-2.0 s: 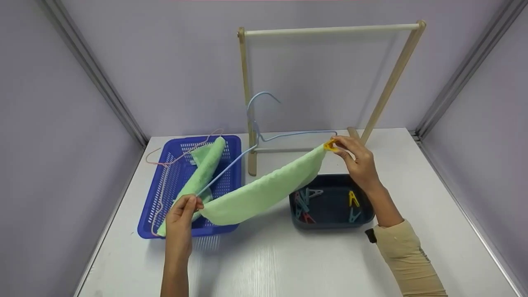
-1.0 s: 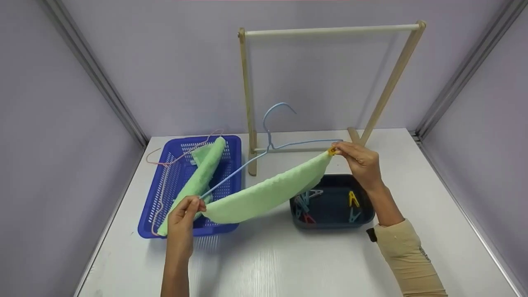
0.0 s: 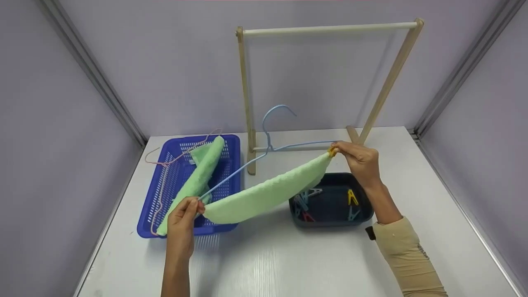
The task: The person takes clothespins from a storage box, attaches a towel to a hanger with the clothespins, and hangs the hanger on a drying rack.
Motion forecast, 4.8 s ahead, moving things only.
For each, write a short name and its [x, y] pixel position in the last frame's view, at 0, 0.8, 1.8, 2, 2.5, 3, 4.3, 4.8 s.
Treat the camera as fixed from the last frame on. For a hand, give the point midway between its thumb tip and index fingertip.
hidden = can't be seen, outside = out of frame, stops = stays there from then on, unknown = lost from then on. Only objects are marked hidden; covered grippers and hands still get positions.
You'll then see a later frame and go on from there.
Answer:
light blue wire hanger: [270, 151] [262, 147] [251, 142] [249, 141] [245, 138] [244, 138] [246, 141] [246, 142]
light green towel: [270, 193] [266, 194] [261, 192] [259, 191] stops
yellow clothespin: [332, 151] [328, 149] [316, 137] [313, 133] [308, 130] stops
right hand: [334, 148] [330, 148] [334, 154] [327, 163] [311, 180] [306, 186] [302, 199] [303, 202]

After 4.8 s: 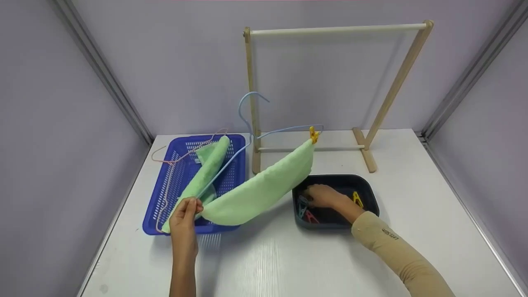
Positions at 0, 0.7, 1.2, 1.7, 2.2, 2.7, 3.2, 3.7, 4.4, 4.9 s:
teal clothespin: [310, 197] [310, 197] [310, 197] [314, 198] [320, 194] [321, 192] [320, 194] [320, 193] [318, 194] [315, 195]
right hand: [307, 203] [309, 203] [310, 199] [313, 196] stops

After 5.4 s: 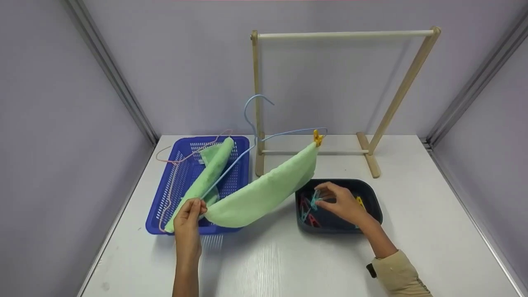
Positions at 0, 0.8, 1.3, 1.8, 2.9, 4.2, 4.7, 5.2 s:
teal clothespin: [315, 200] [308, 200] [306, 199] [305, 199] [300, 198] [291, 199] [288, 198] [286, 197]
right hand: [314, 197] [307, 199] [305, 198] [303, 198] [300, 195] [289, 197] [288, 198] [285, 198]

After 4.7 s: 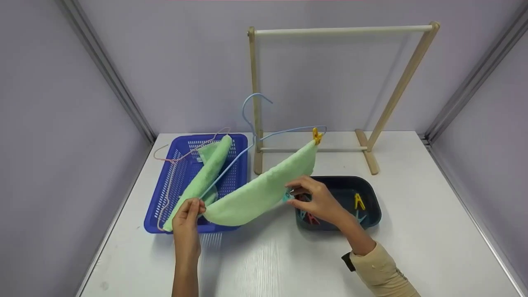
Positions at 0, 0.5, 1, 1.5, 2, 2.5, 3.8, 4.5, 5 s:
teal clothespin: [287, 196] [285, 195] [281, 196] [276, 196] [274, 196] [270, 197] [263, 197] [260, 197] [256, 198]
right hand: [287, 196] [284, 196] [278, 197] [275, 196] [273, 196] [269, 196] [263, 197] [260, 198] [255, 199]

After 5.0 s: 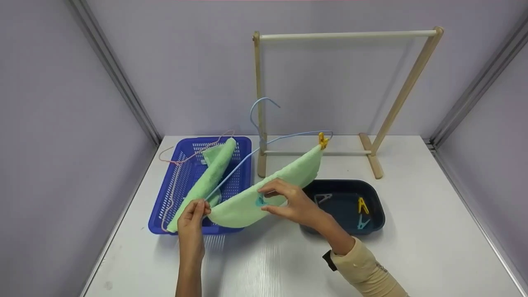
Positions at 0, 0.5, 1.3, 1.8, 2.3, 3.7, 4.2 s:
teal clothespin: [261, 201] [259, 202] [253, 203] [249, 203] [243, 204] [234, 204] [230, 206]
right hand: [260, 202] [259, 203] [253, 203] [248, 203] [243, 205] [233, 205] [230, 207]

